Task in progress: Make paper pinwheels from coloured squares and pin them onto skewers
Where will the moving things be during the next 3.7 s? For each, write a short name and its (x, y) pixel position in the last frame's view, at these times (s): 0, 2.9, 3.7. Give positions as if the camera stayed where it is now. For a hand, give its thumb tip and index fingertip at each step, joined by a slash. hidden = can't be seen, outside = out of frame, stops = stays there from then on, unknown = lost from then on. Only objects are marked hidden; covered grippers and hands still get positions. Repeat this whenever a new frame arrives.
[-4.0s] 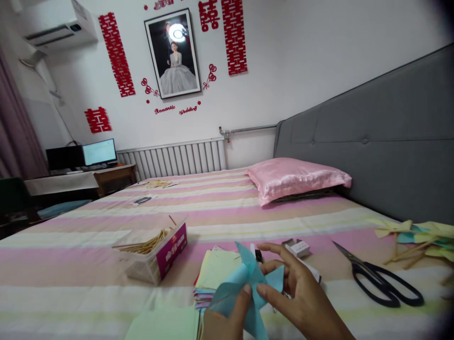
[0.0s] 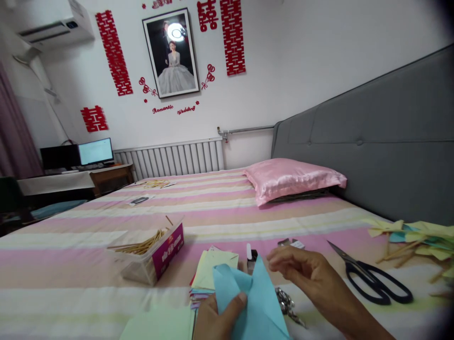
blue paper pinwheel: (250, 300) (250, 296) (234, 286)
left hand: (247, 291)/(248, 300) (245, 286)/(243, 296) (232, 281)/(234, 290)
right hand: (274, 267)/(270, 270) (261, 282)/(259, 243) (245, 297)/(252, 304)

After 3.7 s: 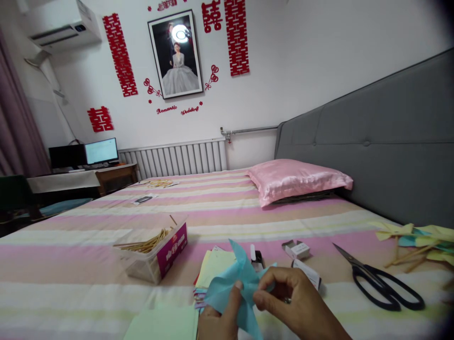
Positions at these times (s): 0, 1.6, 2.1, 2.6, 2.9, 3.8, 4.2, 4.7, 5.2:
blue paper pinwheel: (240, 286) (247, 283) (267, 295) (268, 303) (262, 303) (238, 286) (241, 281) (244, 281) (233, 282)
left hand: (238, 281)/(239, 290) (244, 280)/(247, 294) (243, 280)/(251, 278) unknown
right hand: (251, 297)/(258, 304) (256, 277)/(265, 251) (270, 277)/(273, 247) (271, 306)/(267, 250) (262, 291)/(267, 240) (250, 306)/(250, 315) (252, 291)/(258, 297) (252, 290)/(261, 295) (277, 276)/(275, 273)

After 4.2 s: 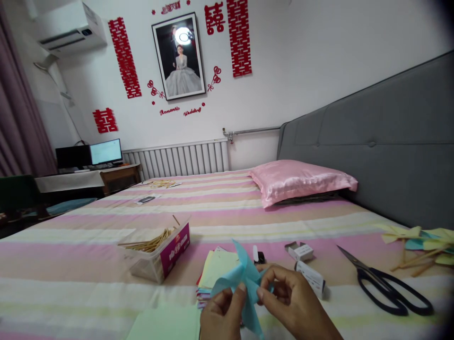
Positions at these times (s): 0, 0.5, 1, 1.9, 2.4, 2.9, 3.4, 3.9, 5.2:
blue paper pinwheel: (244, 281) (247, 281) (237, 282) (242, 283) (240, 282) (242, 282) (245, 281) (254, 281) (260, 280)
left hand: (251, 286)/(246, 292) (258, 284)/(254, 292) (240, 283)/(237, 287) (248, 285)/(242, 289) (246, 283)/(241, 288) (248, 284)/(242, 291) (246, 282)/(245, 292) (258, 289)/(258, 301) (265, 287)/(263, 294)
right hand: (255, 291)/(262, 297) (255, 290)/(264, 295) (281, 277)/(278, 274) (285, 309)/(276, 310) (280, 301)/(270, 308) (282, 313)/(268, 318) (278, 259)/(275, 260) (264, 297)/(260, 305) (265, 290)/(270, 271)

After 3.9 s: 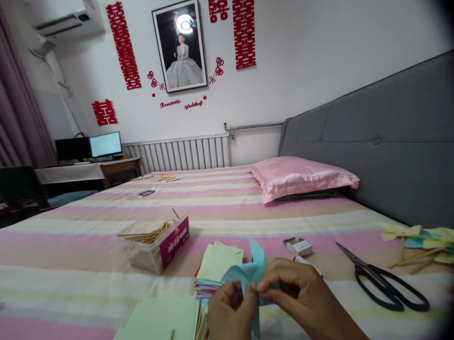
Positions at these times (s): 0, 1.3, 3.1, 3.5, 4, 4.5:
blue paper pinwheel: (252, 274) (258, 273) (269, 273) (270, 281) (275, 281) (274, 281)
right hand: (261, 290)/(257, 298) (263, 283)/(268, 265) (265, 282)/(266, 288) (264, 286)/(263, 290) (268, 289)/(271, 291) (267, 291)/(268, 293)

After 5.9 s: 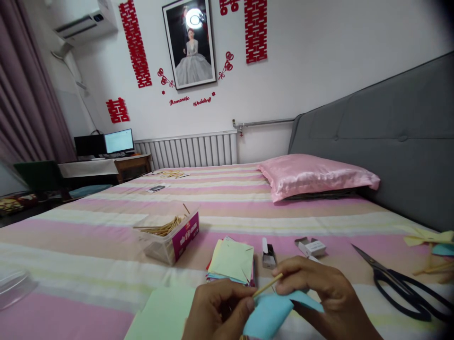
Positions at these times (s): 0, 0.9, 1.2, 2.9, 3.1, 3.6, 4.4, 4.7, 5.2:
blue paper pinwheel: (277, 311) (277, 311) (278, 311) (277, 310) (278, 309) (282, 303) (270, 255) (268, 249) (268, 241)
wooden skewer: (264, 287) (263, 290) (263, 291) (263, 291) (265, 292) (286, 282) (249, 277) (247, 276) (254, 274)
metal thumbtack: hidden hidden hidden hidden hidden hidden (269, 254) (267, 248) (268, 240)
right hand: (280, 293)/(282, 296) (281, 304)/(283, 301) (280, 303)/(283, 298) (283, 300)/(285, 300) (285, 298)/(288, 299) (288, 288)/(297, 291) (296, 250)/(294, 252) (291, 253)/(292, 258) (281, 265)/(283, 272)

